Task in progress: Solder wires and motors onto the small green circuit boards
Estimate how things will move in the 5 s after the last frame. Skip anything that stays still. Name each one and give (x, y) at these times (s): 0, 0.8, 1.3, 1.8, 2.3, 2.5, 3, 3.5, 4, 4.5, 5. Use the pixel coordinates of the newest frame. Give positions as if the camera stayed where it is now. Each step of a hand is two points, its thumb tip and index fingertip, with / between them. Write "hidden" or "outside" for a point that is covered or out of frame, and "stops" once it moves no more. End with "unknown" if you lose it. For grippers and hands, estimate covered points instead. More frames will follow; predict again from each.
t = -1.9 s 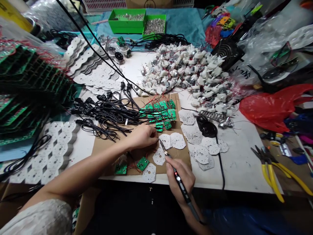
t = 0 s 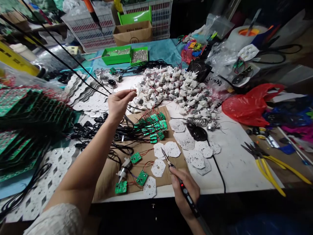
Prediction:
black soldering iron: (181, 185) (182, 187) (175, 186) (173, 185) (177, 184) (177, 184) (176, 185) (175, 187) (175, 188) (185, 189) (195, 191)
white octagonal LED board: (159, 151) (159, 151) (159, 151) (159, 151) (159, 151) (159, 151) (159, 151) (159, 151) (159, 151) (160, 161) (158, 167)
left hand: (136, 91)/(135, 90) (150, 149)/(149, 152) (150, 149)/(148, 153) (150, 150)/(148, 153) (150, 150)/(148, 153) (150, 150)/(149, 153) (150, 150)/(149, 153) (151, 150)/(150, 153) (151, 150)/(150, 153) (150, 157)/(148, 161) (149, 151)/(152, 149)
right hand: (174, 175)/(169, 169) (174, 174)/(169, 169) (166, 171)/(161, 166) (166, 173)/(160, 168) (169, 172)/(163, 168) (169, 172)/(164, 167) (167, 173)/(162, 169) (166, 173)/(161, 169) (166, 174)/(161, 169) (178, 177)/(174, 172) (186, 177)/(182, 172)

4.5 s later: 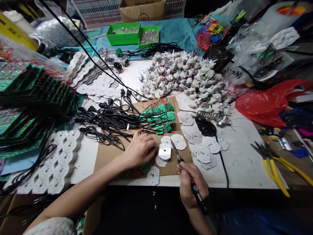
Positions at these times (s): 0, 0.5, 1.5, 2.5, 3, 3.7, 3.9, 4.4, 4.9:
black soldering iron: (191, 181) (202, 184) (226, 154) (189, 177) (190, 177) (186, 177) (185, 177) (180, 178) (185, 175)
white octagonal LED board: (165, 151) (161, 157) stops
left hand: (155, 147)/(153, 150) (154, 141)/(157, 139) (162, 139)/(164, 138) (158, 138)/(154, 142) (158, 138)/(156, 141) stops
right hand: (184, 169)/(181, 164) (193, 170)/(189, 165) (216, 138)/(212, 133) (179, 163)/(175, 159) (181, 164)/(177, 159) (176, 163)/(172, 158) (175, 163)/(171, 158) (172, 164)/(167, 159) (176, 162)/(171, 157)

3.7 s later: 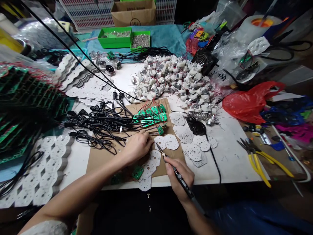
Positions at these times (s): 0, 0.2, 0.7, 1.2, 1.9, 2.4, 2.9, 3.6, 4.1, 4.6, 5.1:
black soldering iron: (178, 176) (177, 176) (173, 178) (177, 174) (175, 177) (180, 174) (184, 175) (184, 171) (186, 175) (184, 175) (183, 174)
left hand: (151, 139)/(148, 142) (152, 139)/(148, 141) (152, 138)/(148, 141) (151, 139)/(149, 141) (150, 140)/(149, 141) (150, 140)/(149, 142) (151, 135)/(146, 139) (161, 81)/(157, 84) (151, 123)/(149, 122) (153, 137)/(152, 139) (153, 137)/(152, 141)
right hand: (169, 163)/(164, 159) (168, 163)/(163, 158) (165, 164)/(160, 160) (168, 162)/(164, 157) (165, 163)/(161, 158) (172, 163)/(168, 158) (176, 166)/(173, 160) (179, 165)/(175, 159) (179, 164)/(176, 159) (177, 165)/(174, 158) (176, 164)/(171, 158)

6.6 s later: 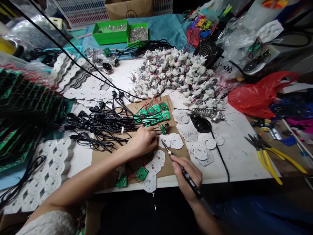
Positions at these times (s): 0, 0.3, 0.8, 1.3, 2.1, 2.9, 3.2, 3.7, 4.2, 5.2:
black soldering iron: (184, 172) (186, 172) (184, 172) (183, 172) (198, 177) (206, 179) (213, 179) (230, 157) (227, 152) (223, 170)
white octagonal LED board: (165, 141) (165, 141) (165, 141) (165, 141) (165, 159) (167, 164) stops
small green circuit board with wires: hidden hidden hidden hidden hidden (166, 130) (165, 126) hidden hidden (164, 154)
left hand: (154, 139)/(153, 142) (154, 138)/(153, 141) (155, 138)/(153, 141) (154, 138)/(154, 141) (159, 151)/(158, 152) (159, 132)/(160, 134) (168, 115)/(158, 123) (172, 124)/(169, 125) (180, 118)/(172, 121) (169, 141)/(168, 142)
right hand: (175, 162)/(171, 157) (177, 162)/(173, 156) (174, 161)/(170, 156) (174, 161)/(169, 155) (190, 168)/(187, 162) (198, 169)/(196, 163) (204, 168)/(203, 162) (221, 142)/(217, 137) (217, 138)/(212, 133) (213, 154)/(208, 147)

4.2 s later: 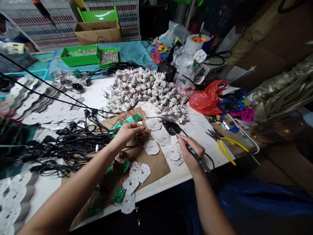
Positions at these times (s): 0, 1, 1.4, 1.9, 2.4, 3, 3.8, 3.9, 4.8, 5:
black soldering iron: (190, 149) (186, 165) (175, 174) (172, 173) (171, 173) (175, 174) (176, 171) (176, 171) (169, 171) (168, 171)
left hand: (148, 127)/(144, 130) (145, 150)/(146, 152) (145, 149)/(141, 154) (144, 149)/(142, 153) (143, 150)/(142, 153) (143, 150)/(142, 153) (143, 148)/(145, 148) (143, 149)/(144, 148) (141, 147)/(141, 150) (141, 147)/(141, 150)
right hand: (181, 138)/(177, 135) (178, 153)/(174, 148) (167, 162)/(162, 158) (165, 164)/(159, 161) (163, 164)/(158, 160) (167, 165)/(161, 160) (169, 163)/(164, 159) (169, 163)/(164, 159) (162, 162)/(157, 158) (161, 162)/(156, 159)

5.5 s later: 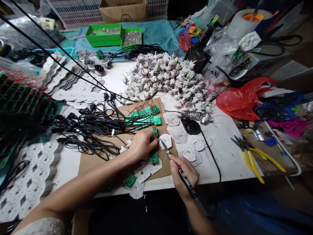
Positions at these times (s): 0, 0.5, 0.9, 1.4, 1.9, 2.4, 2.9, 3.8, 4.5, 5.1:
black soldering iron: (181, 172) (186, 172) (187, 171) (188, 170) (189, 170) (190, 172) (190, 172) (186, 170) stops
left hand: (155, 139)/(155, 143) (155, 139)/(155, 142) (152, 123)/(151, 126) (152, 89)/(150, 94) (151, 72)/(149, 72) (155, 140)/(157, 141) (156, 139)/(157, 142) stops
right hand: (174, 160)/(169, 156) (178, 161)/(174, 156) (180, 162)/(176, 157) (182, 161)/(177, 156) (182, 161)/(178, 155) (182, 161)/(179, 156) (182, 161)/(177, 156) (179, 159)/(174, 155) stops

